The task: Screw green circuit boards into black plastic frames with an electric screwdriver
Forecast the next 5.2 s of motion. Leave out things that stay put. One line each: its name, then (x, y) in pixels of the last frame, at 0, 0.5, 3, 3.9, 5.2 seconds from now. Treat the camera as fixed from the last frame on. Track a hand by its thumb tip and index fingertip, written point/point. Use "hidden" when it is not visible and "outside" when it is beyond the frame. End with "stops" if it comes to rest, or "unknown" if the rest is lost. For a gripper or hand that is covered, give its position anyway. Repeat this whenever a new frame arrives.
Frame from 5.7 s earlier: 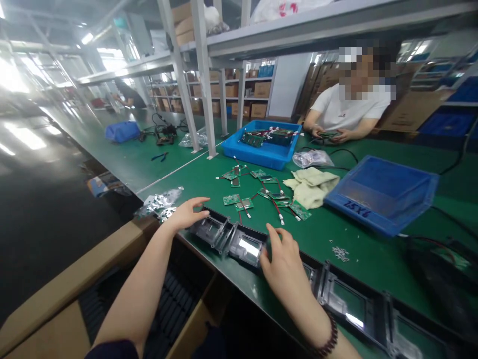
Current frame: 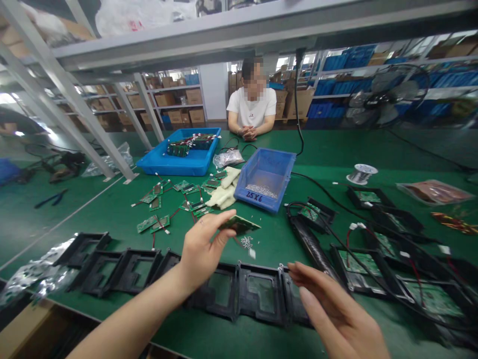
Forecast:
green circuit board with display: (239, 224) (249, 339) (252, 340) (307, 287) (303, 287)
left hand: (231, 228)/(234, 212) (228, 320)/(223, 305) (232, 336)/(236, 321) (294, 331)/(304, 319) (201, 209)/(198, 203)
right hand: (301, 294)/(290, 268) (265, 345)/(249, 292) (256, 346)/(264, 309) (314, 294)/(304, 286) (312, 312)/(302, 288)

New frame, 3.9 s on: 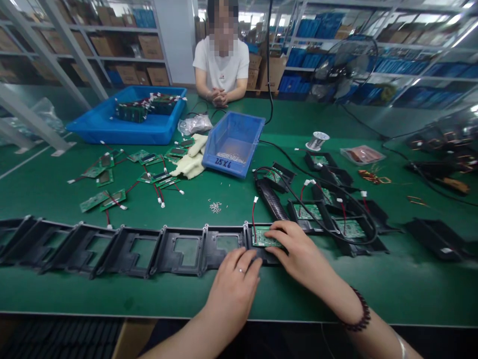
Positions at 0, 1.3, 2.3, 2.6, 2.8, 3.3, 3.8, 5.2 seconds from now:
green circuit board with display: (167, 182) (155, 185) (225, 291) (222, 300) (220, 305) (211, 312) (206, 311) hidden
left hand: (254, 272)/(262, 261) (164, 182)/(160, 176) (200, 297)/(201, 286) (206, 292)/(202, 296) (204, 292)/(199, 307) (191, 302)/(197, 315) (189, 300)/(195, 294) outside
right hand: (272, 241)/(264, 236) (268, 254)/(261, 238) (223, 319)/(222, 268) (214, 330)/(214, 281) (212, 333)/(212, 285) (201, 344)/(203, 292) (196, 339)/(199, 290) unknown

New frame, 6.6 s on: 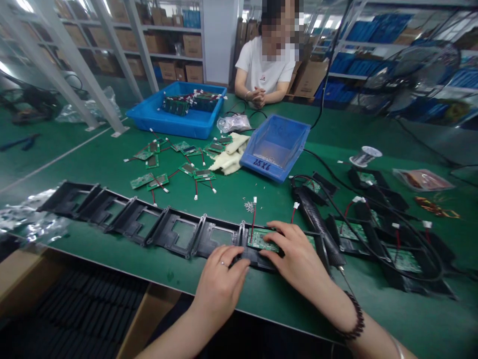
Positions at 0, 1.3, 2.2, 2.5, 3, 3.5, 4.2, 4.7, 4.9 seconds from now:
green circuit board with display: (204, 176) (202, 175) (233, 229) (229, 252) (258, 286) (258, 289) (260, 262) (261, 268) (262, 271)
left hand: (242, 265)/(249, 263) (202, 174)/(200, 167) (223, 236)/(214, 220) (225, 265)/(212, 259) (242, 284)/(234, 276) (231, 272)/(230, 284) (90, 247)/(84, 249) (89, 229)/(69, 220) (219, 288)/(226, 277)
right hand: (265, 247)/(264, 243) (280, 241)/(276, 227) unknown

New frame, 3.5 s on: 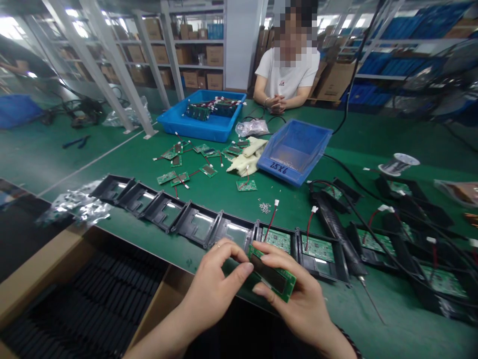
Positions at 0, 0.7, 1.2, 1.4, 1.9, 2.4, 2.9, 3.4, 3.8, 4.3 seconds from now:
green circuit board with display: (272, 274) (272, 256) (276, 259) (278, 260) (273, 287) (246, 278) (236, 231) (233, 229) stops
left hand: (246, 261)/(245, 271) (130, 225)/(125, 227) (128, 212)/(115, 203) (236, 271)/(242, 263) (247, 260)/(248, 254) (235, 255)/(240, 262) (217, 245)/(224, 241) (219, 248)/(226, 245) stops
right hand: (258, 287)/(258, 264) (262, 261)/(271, 246) unknown

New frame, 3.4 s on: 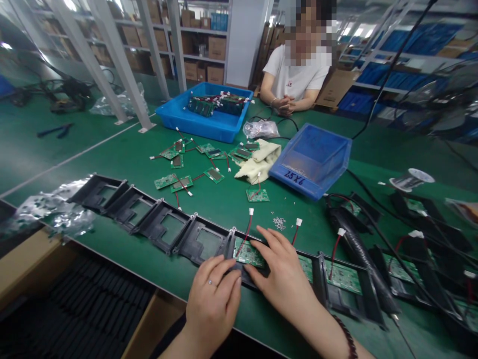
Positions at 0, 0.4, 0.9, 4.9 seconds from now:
green circuit board with display: (249, 253) (250, 254) (250, 255) (281, 270)
green circuit board with display: (166, 182) (166, 182) (166, 182) (325, 331)
left hand: (233, 277)/(241, 273) (233, 277)/(241, 273) (234, 277)/(242, 275) (320, 342)/(295, 267)
right hand: (252, 261)/(249, 245) (253, 261)/(252, 255) (253, 261)/(249, 251) outside/(283, 288)

